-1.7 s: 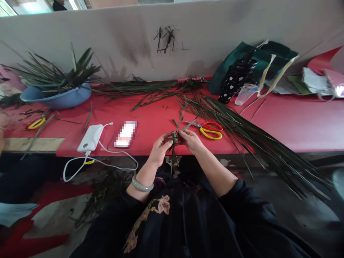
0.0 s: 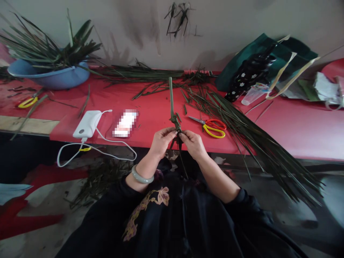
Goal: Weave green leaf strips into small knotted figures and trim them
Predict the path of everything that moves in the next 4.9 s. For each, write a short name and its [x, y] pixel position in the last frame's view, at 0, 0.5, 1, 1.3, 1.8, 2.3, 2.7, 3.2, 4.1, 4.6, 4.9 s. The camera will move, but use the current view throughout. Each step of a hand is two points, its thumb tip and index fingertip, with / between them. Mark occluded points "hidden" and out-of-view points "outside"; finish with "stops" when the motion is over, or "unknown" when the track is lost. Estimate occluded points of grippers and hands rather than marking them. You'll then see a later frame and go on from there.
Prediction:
left hand: [177, 132]/[177, 130] [179, 133]/[178, 132] [179, 135]/[179, 134] [178, 135]/[180, 133] [177, 135]/[178, 135] [177, 131]/[177, 136] [179, 135]/[179, 134] [181, 137]/[185, 132] [179, 133]/[182, 131] [181, 132]/[180, 133] [179, 133]/[180, 132]
right hand: [178, 134]/[176, 137] [180, 135]/[180, 137] [182, 134]/[183, 140] [179, 136]/[180, 141] [178, 137]/[180, 144] [182, 133]/[181, 139] [180, 136]/[179, 142] [179, 138]/[178, 140] [181, 138]/[181, 141] [181, 137]/[180, 138] [182, 137]/[183, 141]

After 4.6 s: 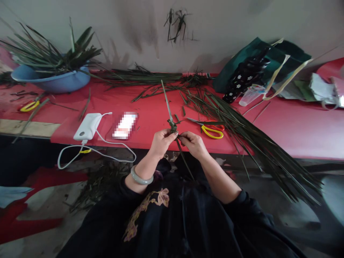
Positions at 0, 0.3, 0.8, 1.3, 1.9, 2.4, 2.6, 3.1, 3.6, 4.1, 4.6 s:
knotted green leaf figure: [174, 130] [177, 131] [176, 131] [168, 126] [168, 126] [161, 125] [164, 125] [177, 129] [180, 134] stops
left hand: [179, 133]/[178, 134] [177, 134]/[178, 133] [176, 135]/[179, 133] [174, 132]/[172, 132] [173, 130]/[170, 132] [167, 127]/[164, 128] [169, 129]/[167, 130] [178, 134]/[178, 135] [181, 137]/[182, 143] [178, 138]/[179, 143] [176, 138]/[179, 143]
right hand: [180, 138]/[179, 139] [180, 138]/[181, 142] [180, 141]/[177, 144] [178, 141]/[176, 143] [177, 147]/[175, 148] [176, 150]/[173, 153] [175, 154]/[173, 155] [182, 130]/[179, 127] [183, 130]/[176, 129] [182, 133]/[177, 130] [181, 135]/[180, 134]

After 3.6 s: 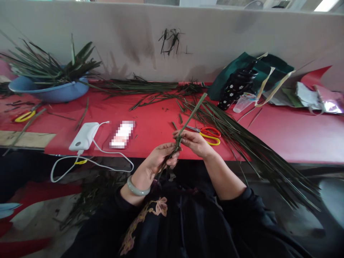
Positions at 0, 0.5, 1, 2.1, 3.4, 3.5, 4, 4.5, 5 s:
knotted green leaf figure: [177, 143] [176, 143] [176, 145] [170, 140] [166, 141] [165, 141] [164, 139] stops
left hand: [178, 146]/[179, 152] [175, 147]/[177, 151] [174, 147]/[177, 151] [168, 143]/[170, 138] [168, 143]/[169, 143] [167, 142]/[168, 141] [166, 141]/[167, 140] stops
right hand: [180, 139]/[173, 138] [179, 141]/[174, 138] [178, 144]/[177, 143] [171, 142]/[169, 143] [175, 135]/[175, 137] [176, 134]/[176, 137] [177, 135]/[177, 136] [178, 135]/[179, 135] [177, 132]/[177, 133]

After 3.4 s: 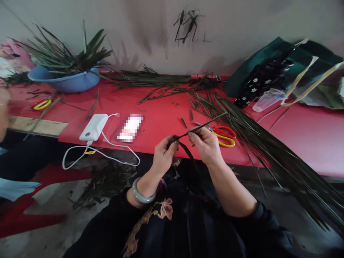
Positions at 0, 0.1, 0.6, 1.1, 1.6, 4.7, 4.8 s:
left hand: [178, 141]/[179, 140] [177, 140]/[178, 139] [176, 139]/[176, 137] [178, 139]/[177, 142] [176, 136]/[176, 140] [178, 134]/[176, 138] [179, 135]/[177, 139]
right hand: [187, 133]/[187, 135] [189, 132]/[188, 135] [189, 133]/[189, 134] [190, 133]/[190, 133] [188, 129]/[189, 130] [142, 172]/[134, 165] [144, 172]/[136, 164]

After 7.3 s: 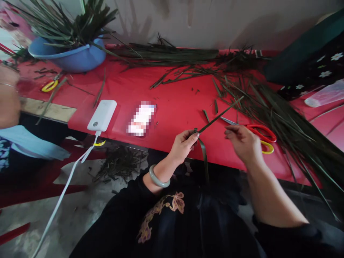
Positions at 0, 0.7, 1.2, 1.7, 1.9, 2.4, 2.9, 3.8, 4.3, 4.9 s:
knotted green leaf figure: [196, 133] [189, 130] [176, 122] [177, 126] [177, 127] [178, 129] [188, 134] [189, 135] [182, 134] [186, 134]
scissors with red and yellow handles: [253, 135] [247, 136] [267, 175] [212, 175] [214, 172] [224, 170] [239, 162] [237, 162] [240, 168] [246, 165]
left hand: [201, 133]/[197, 137] [194, 130]/[192, 133] [181, 120]/[179, 123] [183, 125]/[177, 129] [184, 126]/[178, 130] [186, 128]/[180, 130] [195, 136]/[193, 136] [195, 137]/[193, 138] [190, 137]/[188, 135] [193, 138]/[191, 137]
right hand: [226, 130]/[224, 127] [248, 139]/[248, 128] [247, 179]/[242, 162] [205, 174]/[199, 164] [207, 168]/[202, 161] [213, 172]/[211, 158] [224, 162]/[224, 146] [223, 161]/[224, 145] [224, 168]/[224, 148] [229, 166]/[230, 148]

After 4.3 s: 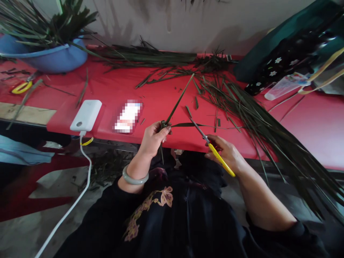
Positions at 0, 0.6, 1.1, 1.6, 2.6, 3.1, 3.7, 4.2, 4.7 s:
knotted green leaf figure: [165, 125] [168, 126] [173, 130] [174, 128] [184, 130] [183, 130] [184, 133] [189, 132] [187, 130]
scissors with red and yellow handles: [214, 150] [218, 147] [216, 143] [216, 140] [222, 131] stops
left hand: [172, 127]/[170, 127] [174, 129]/[173, 129] [178, 133]/[174, 138] [178, 131]/[176, 135] [186, 129]/[185, 127] [186, 129]/[184, 128] [186, 133]/[185, 134] [185, 133]/[186, 127] [187, 133]/[187, 131]
right hand: [203, 153]/[203, 137] [207, 150]/[208, 136] [203, 146]/[205, 131] [206, 140]/[209, 130] [195, 125]/[191, 132] [190, 133]/[188, 134] [187, 134]/[187, 131] [194, 124]/[192, 131] [189, 125]/[187, 133]

